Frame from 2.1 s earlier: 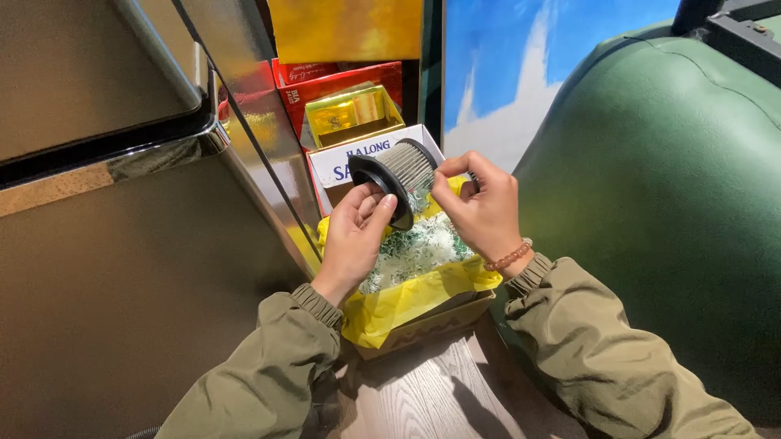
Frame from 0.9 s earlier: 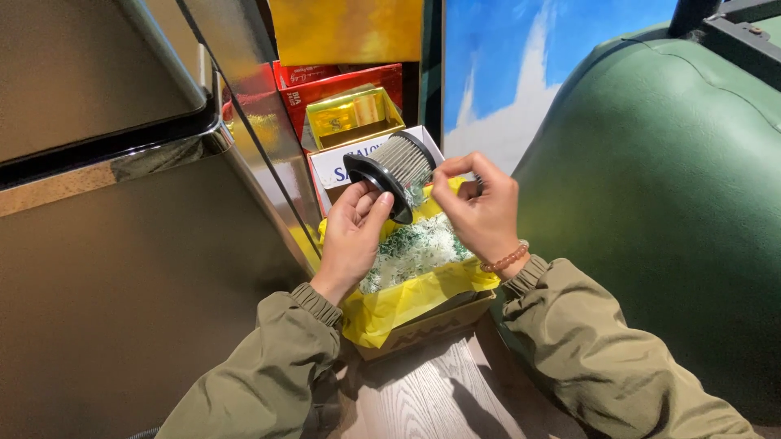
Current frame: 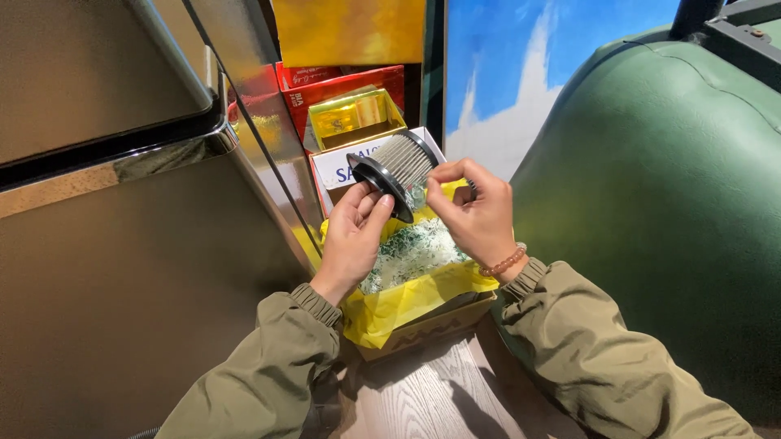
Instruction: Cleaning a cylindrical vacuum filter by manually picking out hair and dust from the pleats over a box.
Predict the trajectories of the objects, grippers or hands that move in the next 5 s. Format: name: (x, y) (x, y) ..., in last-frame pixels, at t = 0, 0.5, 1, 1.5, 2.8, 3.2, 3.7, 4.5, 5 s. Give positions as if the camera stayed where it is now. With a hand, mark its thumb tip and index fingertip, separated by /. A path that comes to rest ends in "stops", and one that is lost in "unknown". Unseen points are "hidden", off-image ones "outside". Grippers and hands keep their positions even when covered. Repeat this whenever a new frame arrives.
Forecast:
left hand: (390, 198)/(386, 174) (392, 200)/(389, 167) (394, 200)/(388, 167) (392, 202)/(389, 169) (384, 192)/(390, 185) (408, 203)/(394, 179) (410, 204)/(394, 178) (404, 203)/(389, 178) (403, 205)/(390, 176)
right hand: (430, 183)/(430, 179) (419, 194)/(422, 187) (425, 191)/(428, 183) (418, 198)/(424, 188) (449, 174)/(449, 167) (443, 180)/(442, 178) (450, 175)/(451, 171) (437, 178)/(438, 173) (434, 182)/(435, 176)

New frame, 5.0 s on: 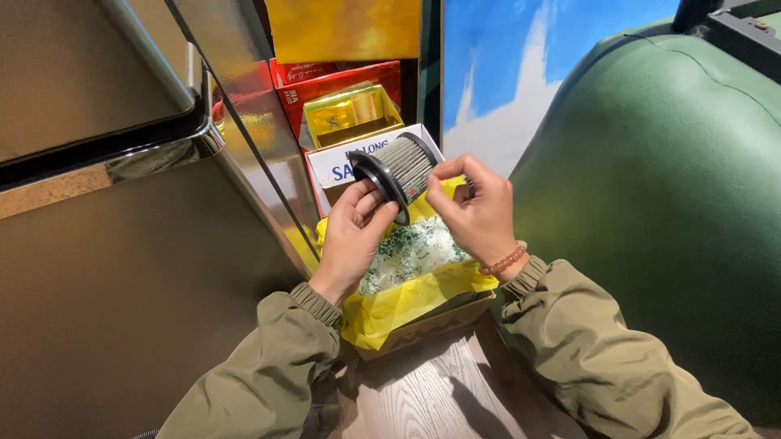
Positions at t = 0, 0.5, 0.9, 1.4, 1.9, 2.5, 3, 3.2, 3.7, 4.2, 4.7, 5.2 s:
right hand: (431, 180)/(432, 174) (415, 191)/(418, 185) (414, 192)/(419, 187) (419, 188)/(422, 183) (425, 184)/(426, 180) (413, 197)/(418, 190) (411, 196)/(415, 188) (417, 194)/(419, 186) (414, 197)/(418, 189) (415, 194)/(419, 186) (445, 173)/(445, 165) (437, 180)/(438, 176)

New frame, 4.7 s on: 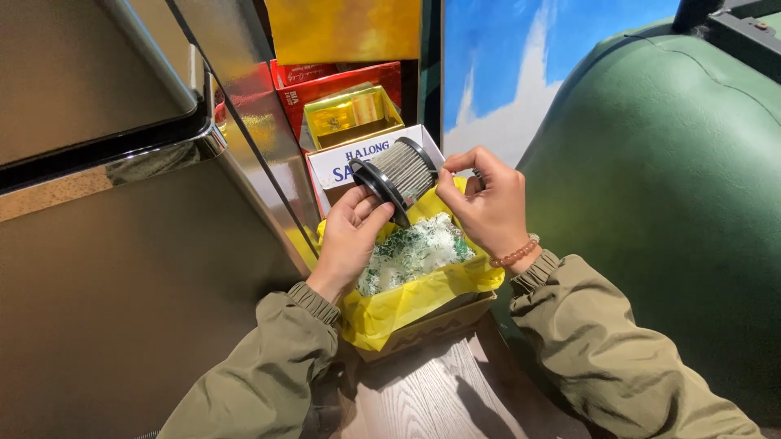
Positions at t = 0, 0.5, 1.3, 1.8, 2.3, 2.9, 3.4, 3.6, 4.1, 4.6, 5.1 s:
small black cleaning brush: (477, 180) (471, 184) (474, 183) (463, 194) (470, 185) (467, 184) (468, 184) (467, 185) (481, 180) (472, 185) (475, 183)
right hand: (445, 174)/(445, 166) (438, 181)/(438, 177) (441, 176)/(441, 174) (420, 190)/(423, 187) (419, 194)/(422, 186) (418, 197)/(423, 188) (419, 193)/(422, 184) (422, 195)/(423, 187) (449, 173)/(448, 166) (437, 181)/(439, 178) (442, 177)/(442, 175)

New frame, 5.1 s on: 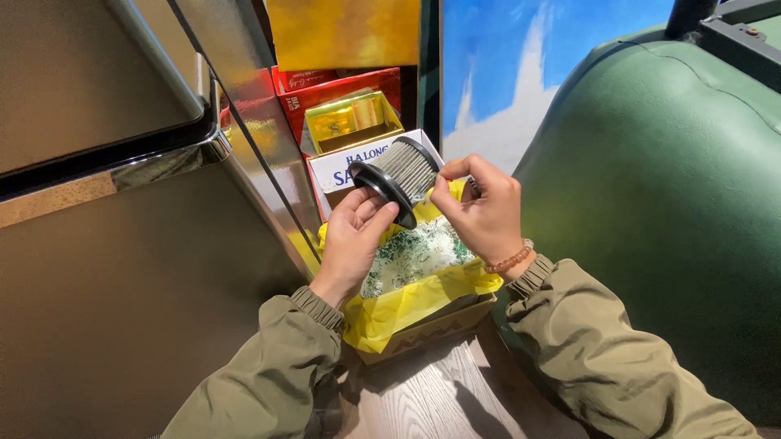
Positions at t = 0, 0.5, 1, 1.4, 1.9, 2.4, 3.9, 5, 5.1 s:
cylindrical pleated vacuum filter with black rims: (395, 178) (395, 178) (396, 175) (395, 175) (394, 177) (395, 177) (394, 176) (397, 194) (398, 194)
small black cleaning brush: (473, 187) (464, 196) (478, 183) (488, 180) (477, 187) (469, 190) (466, 187) (458, 198) (455, 198)
right hand: (441, 181)/(441, 179) (422, 195)/(426, 190) (430, 186)/(431, 179) (451, 171)/(452, 166) (443, 180)/(443, 177) (433, 185)/(434, 181) (422, 204)/(422, 195) (429, 190)/(425, 179) (430, 191)/(425, 187)

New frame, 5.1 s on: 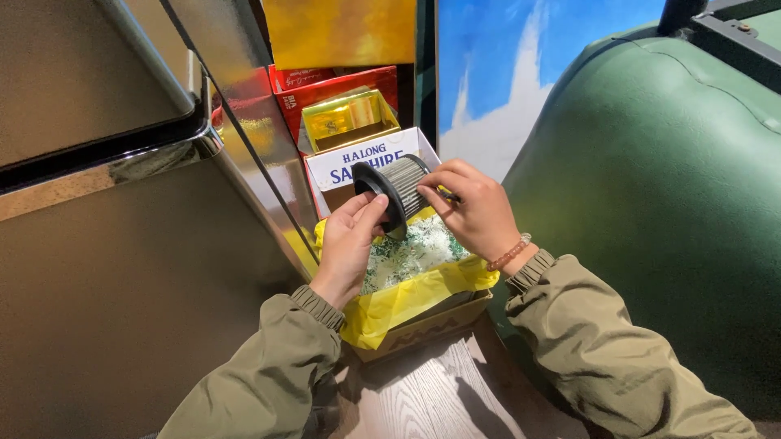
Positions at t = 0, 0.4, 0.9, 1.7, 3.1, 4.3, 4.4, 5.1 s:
cylindrical pleated vacuum filter with black rims: (393, 191) (392, 191) (381, 194) (394, 205) (391, 208) (383, 214) (388, 217) (384, 221)
small black cleaning brush: (449, 195) (441, 206) (453, 212) (498, 196) (479, 226) (436, 220) (423, 232) (425, 249)
left hand: (387, 197)/(386, 189) (385, 195)/(385, 192) (375, 195)/(374, 194) (384, 206)/(387, 203) (377, 202)/(387, 209) (367, 209)/(380, 216) (368, 209)/(382, 218) (374, 214)/(379, 222)
right hand: (424, 188)/(419, 184) (410, 200)/(403, 190) (437, 218)/(438, 225) (491, 226)/(490, 223) (482, 247)/(491, 247) (438, 221)/(427, 218) (424, 236)/(413, 227) (420, 255)/(412, 245)

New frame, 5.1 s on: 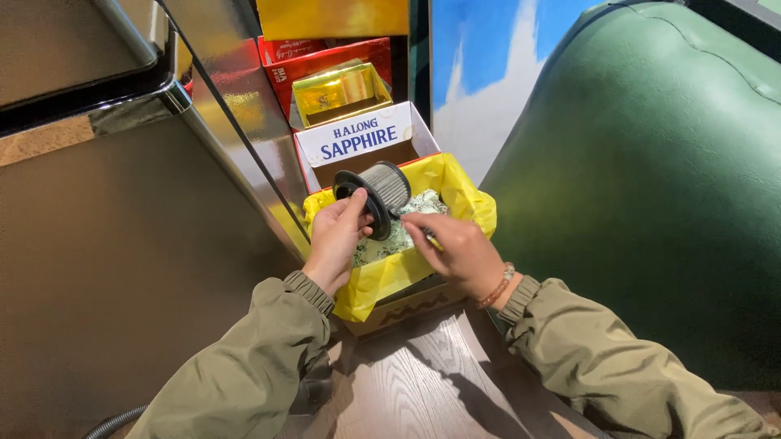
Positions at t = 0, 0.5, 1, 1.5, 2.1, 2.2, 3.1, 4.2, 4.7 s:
small black cleaning brush: (415, 224) (431, 204) (422, 208) (417, 210) (430, 204) (425, 213) (418, 223) (415, 218) (426, 208)
left hand: (364, 189)/(370, 198) (367, 192)/(372, 197) (371, 197)/(372, 197) (374, 197)/(371, 195) (379, 196)/(374, 191) (372, 194)/(375, 196) (378, 196)/(384, 210) (369, 209)/(372, 200) (372, 217)/(377, 206)
right hand: (409, 231)/(401, 221) (428, 210)/(423, 200) (420, 208)/(413, 203) (418, 212)/(409, 206) (428, 207)/(425, 199) (421, 218)/(417, 208) (416, 228)/(404, 220) (410, 218)/(403, 216) (421, 206)/(412, 201)

